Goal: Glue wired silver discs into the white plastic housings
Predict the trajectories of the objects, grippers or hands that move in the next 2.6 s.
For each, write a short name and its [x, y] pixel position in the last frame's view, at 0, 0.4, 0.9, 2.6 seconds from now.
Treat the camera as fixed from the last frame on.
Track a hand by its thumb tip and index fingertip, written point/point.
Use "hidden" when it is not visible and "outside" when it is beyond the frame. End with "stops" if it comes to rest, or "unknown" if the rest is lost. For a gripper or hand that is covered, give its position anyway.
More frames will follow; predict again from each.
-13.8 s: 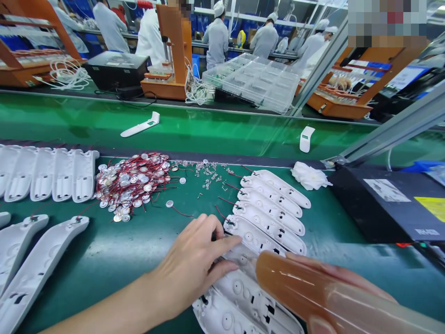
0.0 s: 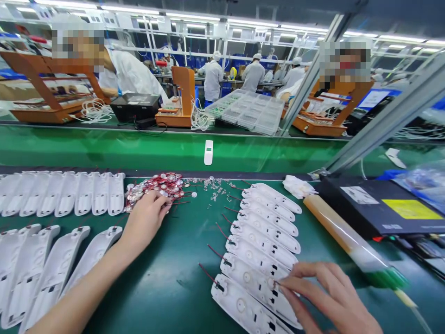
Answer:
wired silver disc: hidden [177, 201] [186, 208] [243, 305]
left hand: [170, 203]/[171, 204] [176, 205]/[177, 205] [187, 211]/[190, 210] [180, 222]/[182, 223]

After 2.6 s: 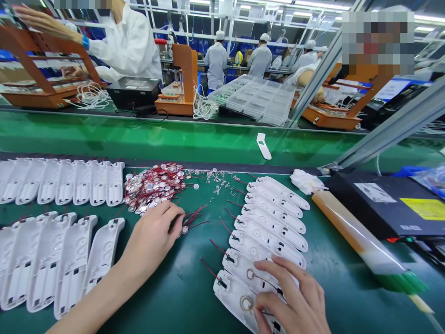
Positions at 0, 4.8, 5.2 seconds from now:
left hand: [181, 215]/[183, 217] [182, 225]/[187, 226] [187, 207]/[188, 210]
right hand: [260, 301]/[259, 309] [412, 200]/[406, 208] [293, 239]/[291, 245]

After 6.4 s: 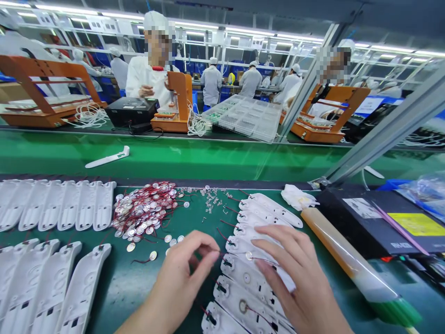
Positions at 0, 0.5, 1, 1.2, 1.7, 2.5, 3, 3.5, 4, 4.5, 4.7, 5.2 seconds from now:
wired silver disc: [219, 253] [239, 281] [247, 278] stops
wired silver disc: hidden hidden [168, 250] [165, 239] [187, 234] [221, 269] [270, 238] [256, 239] stops
wired silver disc: hidden hidden hidden hidden hidden hidden hidden [198, 238] [200, 232] [229, 273] [240, 279] [260, 224]
left hand: [215, 249]/[218, 255] [195, 276]/[202, 268] [164, 250]/[165, 258] [158, 243]/[159, 244] [183, 239]/[190, 235] [217, 265]/[222, 275] [198, 250]/[202, 250] [196, 236]/[198, 242] [199, 236]/[206, 231] [226, 276]/[228, 281] [206, 280]/[215, 272] [170, 242]/[171, 251]
right hand: [256, 259]/[250, 246] [258, 285]/[253, 288] [263, 276]/[260, 284] [264, 276]/[261, 286] [262, 279]/[246, 280] [241, 276]/[231, 265] [277, 241]/[278, 241] [269, 238]/[266, 243] [267, 237]/[255, 242] [246, 281]/[235, 285] [255, 271]/[249, 279] [267, 222]/[267, 228]

